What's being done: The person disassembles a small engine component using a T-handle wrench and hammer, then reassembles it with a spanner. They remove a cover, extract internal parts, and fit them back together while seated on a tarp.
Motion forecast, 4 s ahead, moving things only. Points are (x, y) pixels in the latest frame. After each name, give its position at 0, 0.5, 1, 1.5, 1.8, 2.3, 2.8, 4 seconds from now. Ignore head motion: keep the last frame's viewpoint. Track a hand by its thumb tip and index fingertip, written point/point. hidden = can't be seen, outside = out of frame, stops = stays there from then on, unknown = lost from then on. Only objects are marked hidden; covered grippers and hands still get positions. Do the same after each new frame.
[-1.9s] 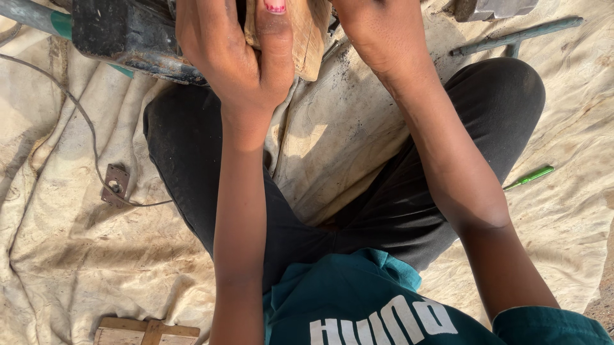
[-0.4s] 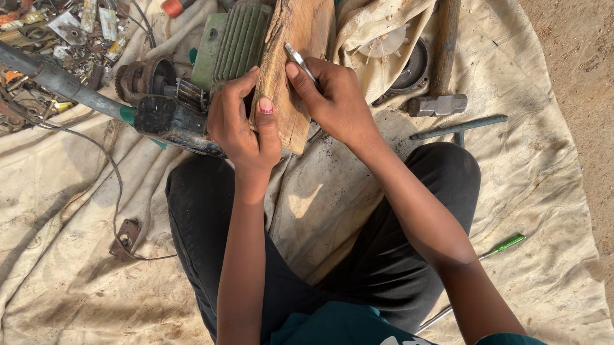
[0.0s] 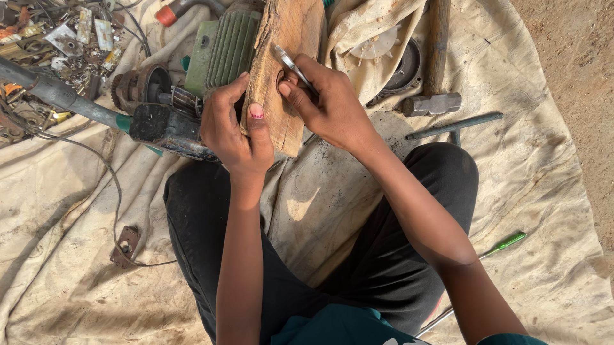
large silver open-ended spanner: (296, 69) (299, 73) (299, 64) (301, 68) (299, 77) (296, 69) (295, 103) (294, 101)
right hand: (281, 84)/(293, 87) (279, 83)/(289, 95) (283, 64)/(292, 93) (277, 89)/(290, 95) (281, 81)/(294, 105) (281, 81)/(291, 101) (296, 120)/(297, 90) (290, 114)/(293, 80)

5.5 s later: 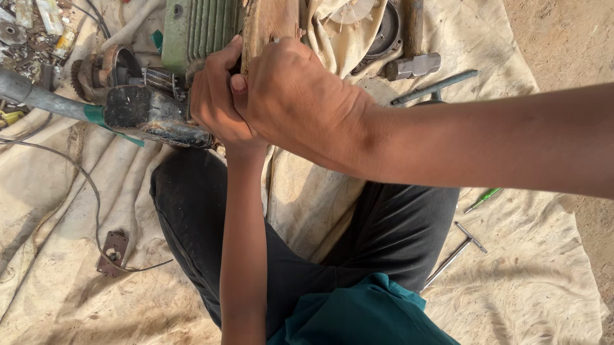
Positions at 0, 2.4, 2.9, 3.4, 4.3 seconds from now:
wooden base board with green motor attached: (257, 24) (268, 79) (263, 74) (252, 71) (255, 61)
left hand: (235, 78)/(243, 49) (241, 79)/(240, 56) (258, 77)/(249, 56) (227, 78)/(243, 55) (269, 72)/(251, 48)
right hand: (283, 65)/(279, 49) (353, 88)/(357, 83) unknown

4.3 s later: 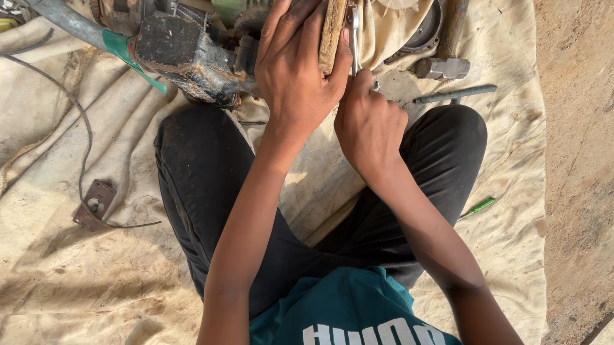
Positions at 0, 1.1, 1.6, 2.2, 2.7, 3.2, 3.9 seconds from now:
large silver open-ended spanner: (355, 53) (356, 54) (471, 67) (455, 45) (391, 49) (383, 44) (378, 68)
wooden base board with green motor attached: (329, 14) outside (344, 3) (355, 7) (372, 5) (350, 10) (347, 9)
left hand: (340, 30)/outside (330, 41)/outside (330, 45)/outside (336, 45)/outside (341, 30)/outside (362, 50)/outside (322, 14)/(327, 1)
right hand: (351, 89)/(364, 93) (372, 69)/(350, 86) (422, 69)/(398, 76) (420, 64)/(407, 67) (393, 67)/(395, 60) (386, 57)/(384, 57) (394, 54)/(405, 47)

